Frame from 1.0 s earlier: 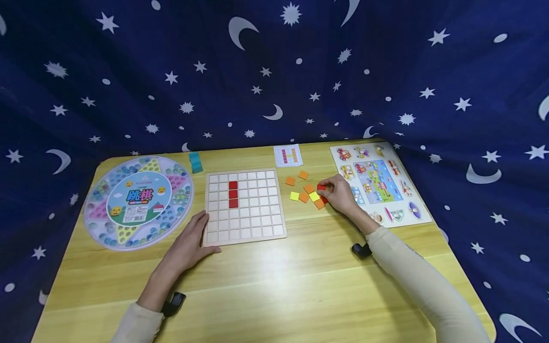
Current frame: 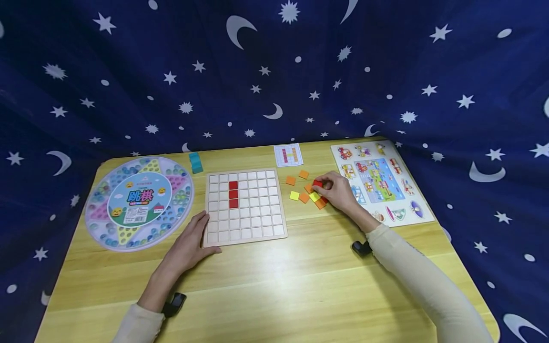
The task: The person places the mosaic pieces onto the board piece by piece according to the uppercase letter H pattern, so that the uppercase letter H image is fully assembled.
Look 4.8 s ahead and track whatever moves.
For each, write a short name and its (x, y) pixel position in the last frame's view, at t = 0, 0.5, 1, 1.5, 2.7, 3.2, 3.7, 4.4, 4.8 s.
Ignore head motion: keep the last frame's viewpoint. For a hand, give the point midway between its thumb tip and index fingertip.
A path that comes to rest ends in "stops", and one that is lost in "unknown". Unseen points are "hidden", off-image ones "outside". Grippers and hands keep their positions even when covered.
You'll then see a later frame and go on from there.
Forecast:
red square mosaic tile: (317, 184) (316, 183) (306, 180) (277, 184) (235, 210) stops
right hand: (321, 185) (319, 185) (309, 182) (278, 187) (236, 214) stops

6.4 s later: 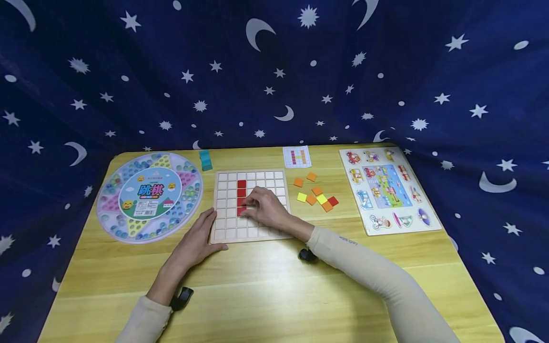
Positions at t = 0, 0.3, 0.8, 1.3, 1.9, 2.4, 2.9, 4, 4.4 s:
right hand: (246, 211) (257, 204) (285, 189) (313, 187) (334, 197) (337, 201) (337, 202) (335, 201) (333, 200)

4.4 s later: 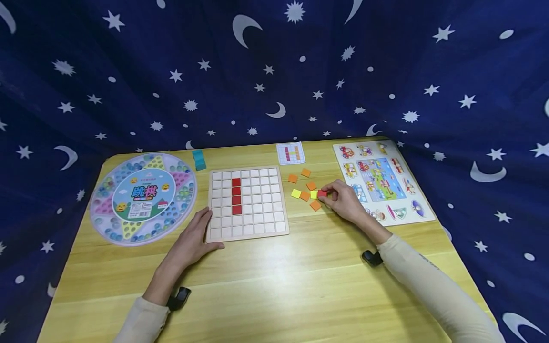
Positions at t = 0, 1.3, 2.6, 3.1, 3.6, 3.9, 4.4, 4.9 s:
red square mosaic tile: (323, 193) (275, 195) (237, 219) stops
right hand: (327, 195) (278, 198) (239, 222) stops

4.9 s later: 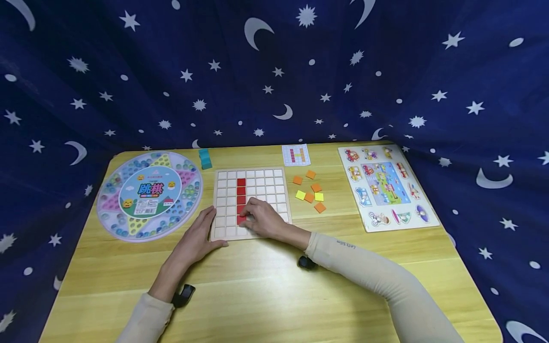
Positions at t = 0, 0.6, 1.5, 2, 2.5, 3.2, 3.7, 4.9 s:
yellow square mosaic tile: (300, 194) (300, 194) (300, 194) (300, 194) (300, 195) (302, 193) (302, 192) (265, 193)
right hand: (244, 224) (244, 223) (294, 196) (312, 194) (308, 198) (310, 196) (310, 194) (272, 196)

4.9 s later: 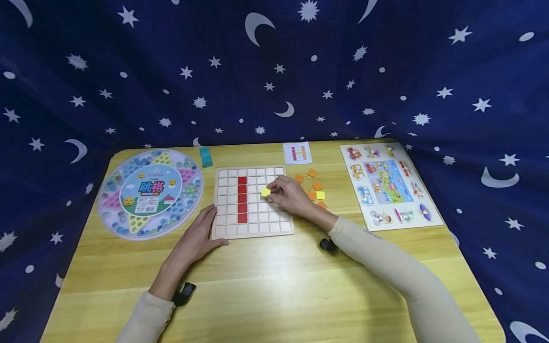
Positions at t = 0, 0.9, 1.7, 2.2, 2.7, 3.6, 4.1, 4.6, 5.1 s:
yellow square mosaic tile: (266, 191) (253, 197) stops
right hand: (273, 195) (259, 199) (258, 199) (258, 199) (258, 199) (275, 190) (311, 187) (326, 193) (327, 195)

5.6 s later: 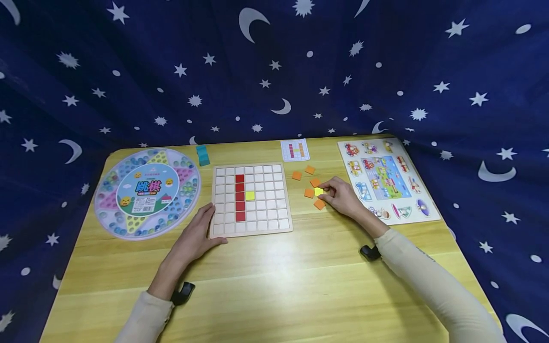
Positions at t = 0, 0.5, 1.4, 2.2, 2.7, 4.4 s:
yellow square mosaic tile: (319, 191) (318, 191) (318, 188) (303, 184) (280, 186) (260, 194)
right hand: (326, 193) (325, 193) (325, 191) (310, 187) (287, 189) (265, 196)

